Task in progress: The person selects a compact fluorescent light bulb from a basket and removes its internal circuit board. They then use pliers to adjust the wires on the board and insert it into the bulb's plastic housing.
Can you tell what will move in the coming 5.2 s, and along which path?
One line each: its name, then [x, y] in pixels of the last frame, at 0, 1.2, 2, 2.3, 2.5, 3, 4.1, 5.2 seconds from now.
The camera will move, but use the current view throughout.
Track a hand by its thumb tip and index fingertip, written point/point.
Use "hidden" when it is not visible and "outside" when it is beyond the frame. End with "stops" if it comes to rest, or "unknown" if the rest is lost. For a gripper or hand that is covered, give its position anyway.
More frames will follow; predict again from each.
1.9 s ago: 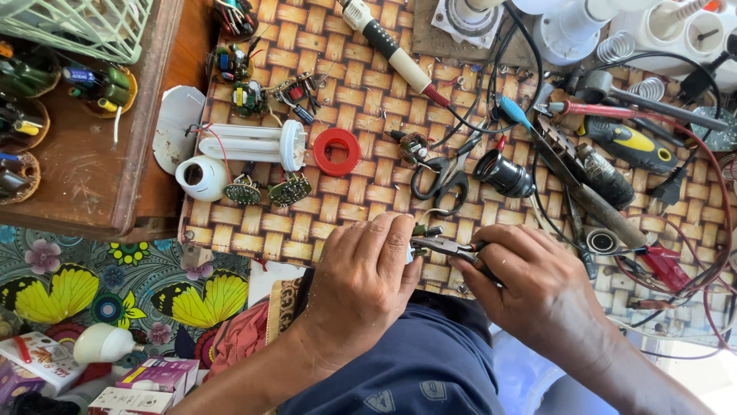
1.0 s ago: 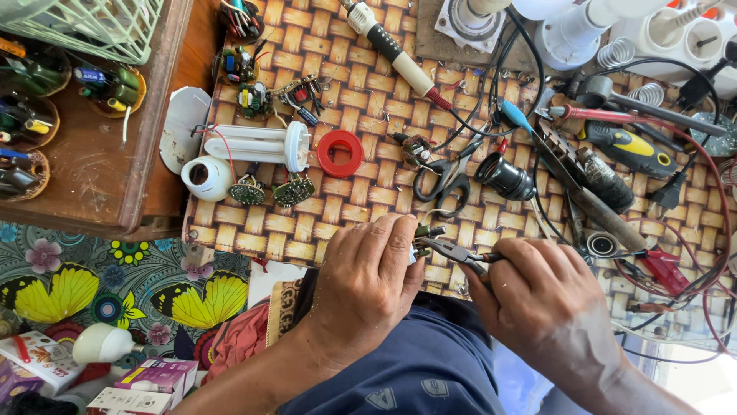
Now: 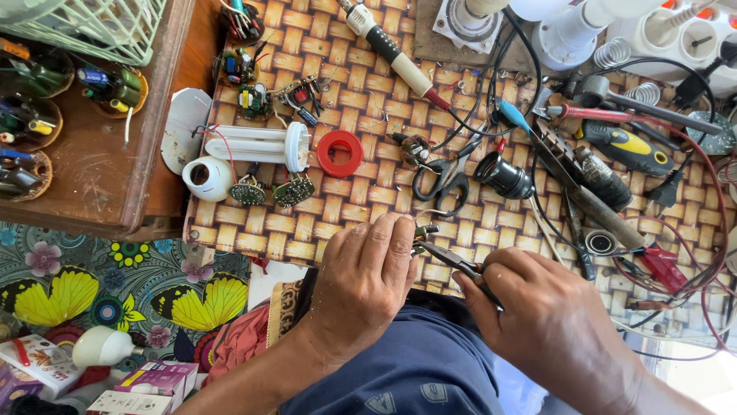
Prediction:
compact fluorescent bulb with exposed circuit board: [417, 240] [412, 236] [418, 237] [418, 241] [419, 242] [422, 244] stops
needle-nose pliers: [457, 263] [453, 251] [454, 259] [452, 258] [456, 260] [464, 259] [469, 247] [468, 262]
left hand: [422, 255]/[408, 216] [415, 249]/[401, 212] [417, 247]/[409, 213] [421, 252]/[412, 218] [421, 251]/[415, 217] [429, 251]/[421, 217] [438, 257]/[426, 220] [433, 261]/[420, 221]
right hand: [456, 281]/[496, 300] [454, 268]/[487, 285] [458, 277]/[495, 290] [454, 274]/[491, 284] [456, 273]/[493, 284] [466, 274]/[497, 279] [473, 263]/[498, 269] [477, 283]/[512, 294]

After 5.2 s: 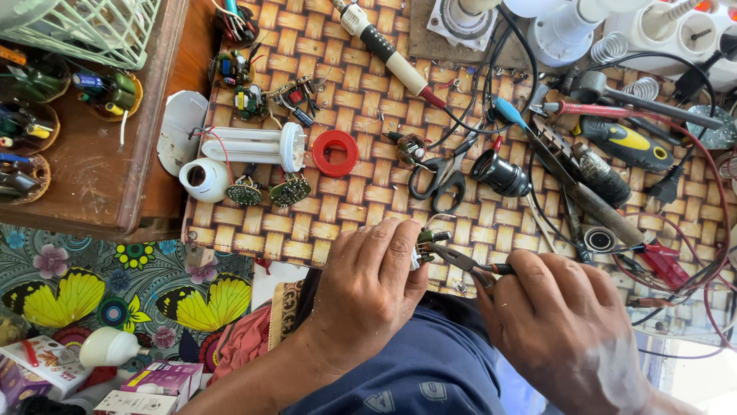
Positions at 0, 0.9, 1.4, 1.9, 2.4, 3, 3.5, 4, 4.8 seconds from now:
needle-nose pliers: [464, 262] [461, 255] [456, 248] [453, 252] [454, 255] [456, 263] [456, 267] [464, 264] [455, 258]
left hand: [428, 261]/[414, 221] [418, 233]/[418, 215] [422, 248]/[418, 216] [423, 257]/[412, 220] [424, 258]/[412, 222] [428, 265]/[414, 226] [424, 265]/[411, 225] [423, 257]/[413, 223] [418, 252]/[405, 217]
right hand: [473, 282]/[508, 293] [471, 275]/[509, 284] [460, 262]/[493, 271] [457, 268]/[490, 278] [458, 272]/[490, 284] [460, 276]/[495, 295] [456, 284]/[490, 304] [463, 282]/[502, 308] [455, 277]/[498, 297]

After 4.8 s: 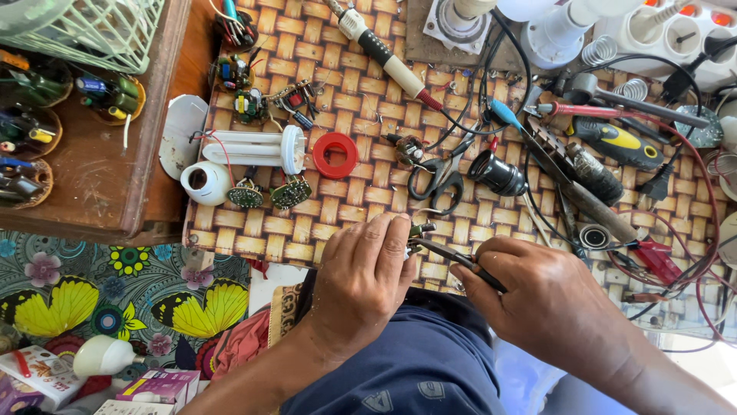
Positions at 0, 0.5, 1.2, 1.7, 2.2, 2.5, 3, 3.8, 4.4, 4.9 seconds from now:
compact fluorescent bulb with exposed circuit board: [413, 239] [411, 238] [411, 239] [410, 247] [416, 254] [422, 253] [423, 252] [427, 245] [425, 249] [439, 262]
needle-nose pliers: [454, 256] [451, 249] [449, 249] [461, 255] [469, 259] [470, 255] [468, 260] [469, 261] [458, 254] [580, 242]
left hand: [417, 250]/[404, 216] [418, 251]/[402, 215] [416, 249]/[402, 217] [418, 253]/[404, 220] [425, 263]/[412, 225] [430, 264]/[415, 226] [426, 259]/[416, 226] [430, 263]/[419, 224] [429, 260]/[425, 227] [442, 279]/[445, 238]
right hand: [454, 275]/[496, 293] [455, 268]/[485, 280] [454, 267]/[485, 278] [466, 271]/[496, 283] [472, 271]/[505, 285] [473, 268]/[503, 278] [470, 270]/[510, 293] [476, 280]/[502, 287] [466, 271]/[505, 281] [569, 246]/[575, 255]

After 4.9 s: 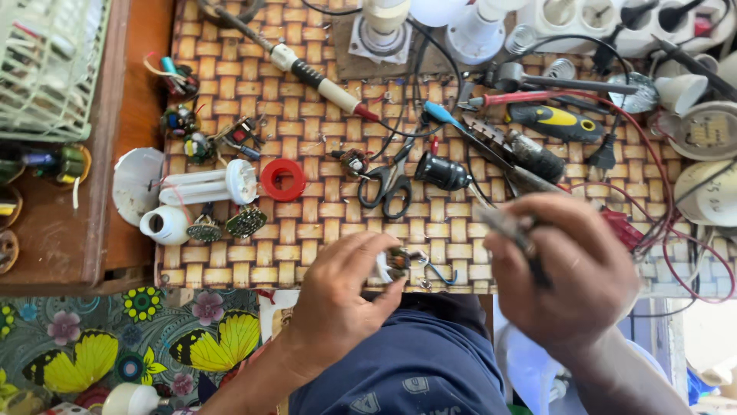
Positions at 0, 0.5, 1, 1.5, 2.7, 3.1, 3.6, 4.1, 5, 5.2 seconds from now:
compact fluorescent bulb with exposed circuit board: [391, 264] [378, 219] [489, 214] [485, 187] [456, 189] [475, 165] [471, 170] [460, 188] [443, 196] [446, 192]
needle-nose pliers: [504, 225] [483, 188] [488, 115] stops
red alligator clip lead: hidden hidden hidden hidden hidden [638, 147] [593, 103] [580, 135] [545, 203] [550, 201]
red alligator clip lead: hidden hidden hidden hidden hidden [711, 144] [652, 68] [644, 95] [613, 208] [615, 214]
left hand: [398, 280]/[392, 241] [400, 230]/[385, 192] [510, 228]/[497, 188] [507, 202]/[494, 166] [473, 209]/[462, 172] [492, 190]/[482, 150] [489, 196]/[478, 161] [482, 213]/[467, 171] [467, 221]/[455, 178] [467, 213]/[459, 170]
right hand: [487, 232]/[501, 238] [414, 224]/[432, 212] [585, 224]/[597, 208] [690, 206]/[701, 196] [545, 207]/[549, 204] [605, 171]/[597, 154] [571, 177]/[568, 157] [602, 172]/[607, 123] [545, 213]/[543, 191] [549, 207]/[547, 194]

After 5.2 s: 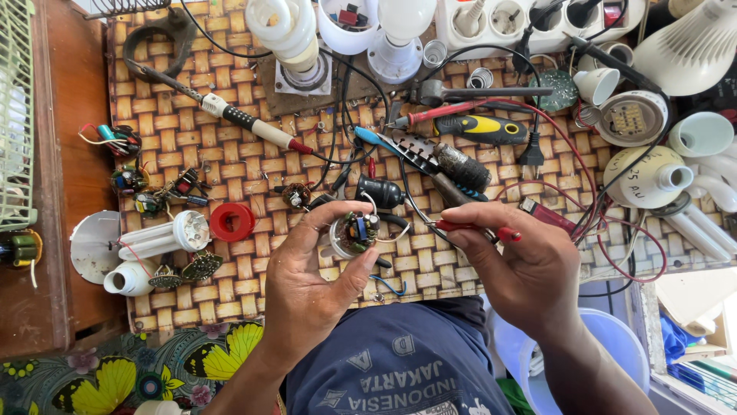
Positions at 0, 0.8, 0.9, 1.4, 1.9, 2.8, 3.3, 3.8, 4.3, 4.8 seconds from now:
compact fluorescent bulb with exposed circuit board: [354, 234] [362, 236] [362, 235] [361, 235] [383, 245] [385, 249] [388, 250] [384, 250] [374, 210] [413, 186]
red alligator clip lead: [454, 226] [437, 225] [436, 225] [448, 225] [458, 254] [444, 248] [444, 249] [442, 249] [448, 211] [488, 189]
red alligator clip lead: [508, 234] [485, 240] [485, 240] [496, 226] [475, 213] [443, 217] [437, 218] [433, 216] [446, 178] [491, 158]
left hand: [375, 251]/[364, 212] [381, 253]/[371, 214] [380, 253]/[370, 214] [379, 256]/[367, 214] [399, 265]/[387, 220] [399, 269]/[388, 223] [402, 272]/[392, 226] [402, 269]/[393, 224] [389, 236]/[381, 191] [430, 208]/[419, 169]
right hand: [454, 231]/[450, 220] [445, 223]/[435, 224] [445, 224]/[436, 224] [469, 228]/[443, 201] [472, 220]/[443, 221] [437, 223]/[435, 210] [437, 222]/[431, 214] [432, 223]/[428, 208] [575, 132]/[560, 118] [556, 122]/[556, 116]

